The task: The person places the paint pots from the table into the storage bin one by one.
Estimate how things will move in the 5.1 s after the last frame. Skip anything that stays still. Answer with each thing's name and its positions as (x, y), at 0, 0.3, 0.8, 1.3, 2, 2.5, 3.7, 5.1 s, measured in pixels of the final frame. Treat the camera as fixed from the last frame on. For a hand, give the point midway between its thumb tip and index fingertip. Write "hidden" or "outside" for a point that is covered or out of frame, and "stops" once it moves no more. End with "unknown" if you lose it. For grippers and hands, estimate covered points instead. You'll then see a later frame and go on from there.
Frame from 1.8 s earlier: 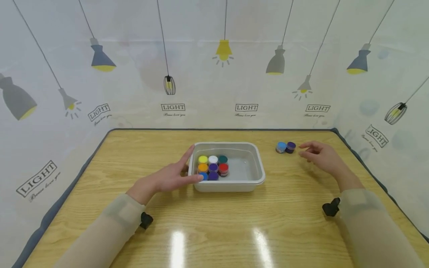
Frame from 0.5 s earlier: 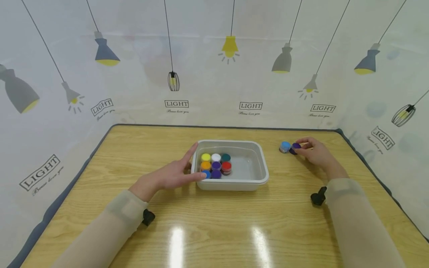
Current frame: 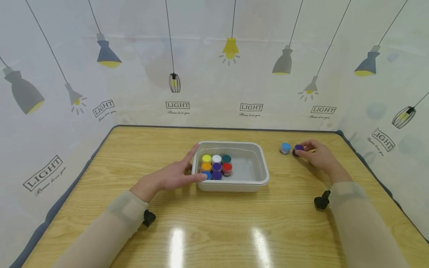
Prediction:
purple paint pot: (298, 150) (301, 150) (290, 152) (264, 155) (237, 164) (229, 170) (228, 176) (228, 176)
right hand: (294, 147) (296, 147) (286, 150) (262, 155) (237, 163) (228, 168) (230, 175) (265, 156)

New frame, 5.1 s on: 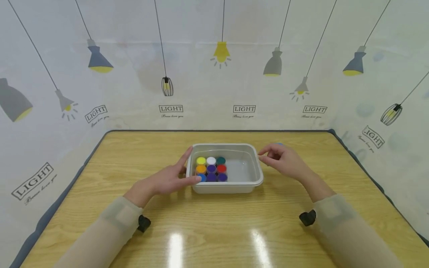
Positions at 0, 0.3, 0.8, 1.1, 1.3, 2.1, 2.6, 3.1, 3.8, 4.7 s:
light blue paint pot: (279, 145) (279, 145) (279, 145) (279, 145) (278, 148) (277, 148) (277, 151) (272, 147) (245, 153) (230, 155)
right hand: (258, 156) (271, 159) (280, 153) (280, 148) (279, 146) (275, 146) (275, 148) (270, 146) (245, 151) (229, 155)

